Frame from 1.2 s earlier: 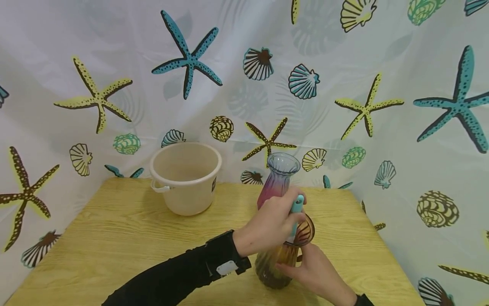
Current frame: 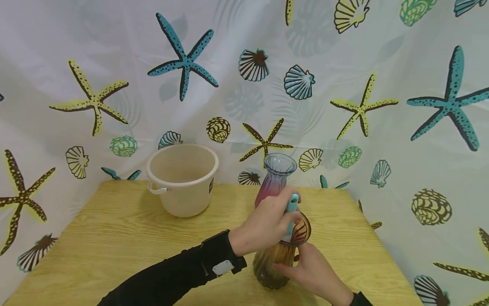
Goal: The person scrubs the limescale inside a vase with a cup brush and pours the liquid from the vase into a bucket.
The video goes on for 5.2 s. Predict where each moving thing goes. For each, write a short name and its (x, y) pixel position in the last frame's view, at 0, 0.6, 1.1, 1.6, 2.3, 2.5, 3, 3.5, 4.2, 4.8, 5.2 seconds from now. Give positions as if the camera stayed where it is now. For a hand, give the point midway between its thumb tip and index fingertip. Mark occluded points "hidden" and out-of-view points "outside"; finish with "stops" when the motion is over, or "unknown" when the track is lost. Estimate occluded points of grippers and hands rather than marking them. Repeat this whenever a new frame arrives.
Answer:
left hand: (299, 206) (298, 210) (297, 204) (300, 207) (300, 210) (298, 206) (303, 216) (299, 216) (299, 208) (297, 217) (293, 210)

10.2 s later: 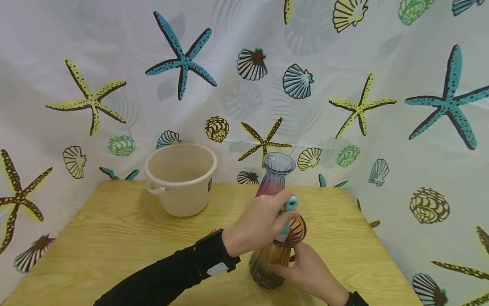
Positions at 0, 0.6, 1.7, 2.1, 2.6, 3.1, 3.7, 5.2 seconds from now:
teal-handled sponge cup brush: (281, 237) (278, 238) (281, 239) (280, 239) (282, 238) (281, 239) (282, 240) (267, 237)
left hand: (293, 209) (292, 212) (293, 212) (296, 215) (298, 210) (295, 213) (297, 217) (266, 210)

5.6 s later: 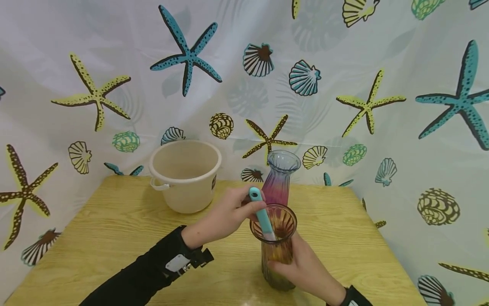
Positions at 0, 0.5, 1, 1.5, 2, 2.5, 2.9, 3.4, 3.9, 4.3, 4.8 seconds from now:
teal-handled sponge cup brush: (268, 233) (262, 217) (267, 237) (268, 238) (266, 231) (267, 236) (266, 235) (262, 227) (264, 233) (266, 237) (264, 233)
left hand: (265, 201) (255, 179) (268, 198) (267, 209) (259, 205) (266, 212) (264, 209) (256, 202) (262, 207) (265, 210) (263, 205)

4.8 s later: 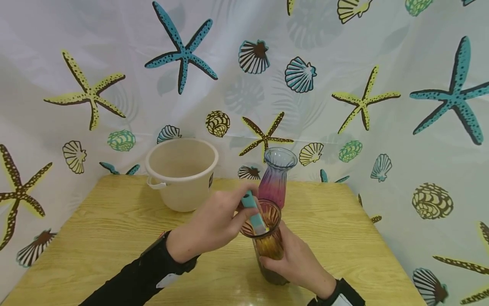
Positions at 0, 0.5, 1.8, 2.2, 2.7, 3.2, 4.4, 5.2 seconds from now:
teal-handled sponge cup brush: (261, 229) (258, 227) (257, 216) (262, 229) (262, 225) (255, 211) (256, 211) (267, 233)
left hand: (260, 201) (259, 198) (255, 179) (264, 195) (260, 185) (248, 172) (250, 173) (266, 199)

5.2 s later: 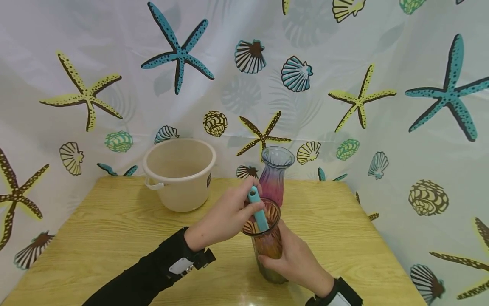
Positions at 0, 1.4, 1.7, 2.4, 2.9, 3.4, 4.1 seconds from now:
teal-handled sponge cup brush: (264, 231) (265, 234) (264, 232) (258, 222) (262, 233) (259, 230) (254, 211)
left hand: (263, 198) (256, 206) (258, 204) (251, 194) (263, 208) (258, 195) (247, 172)

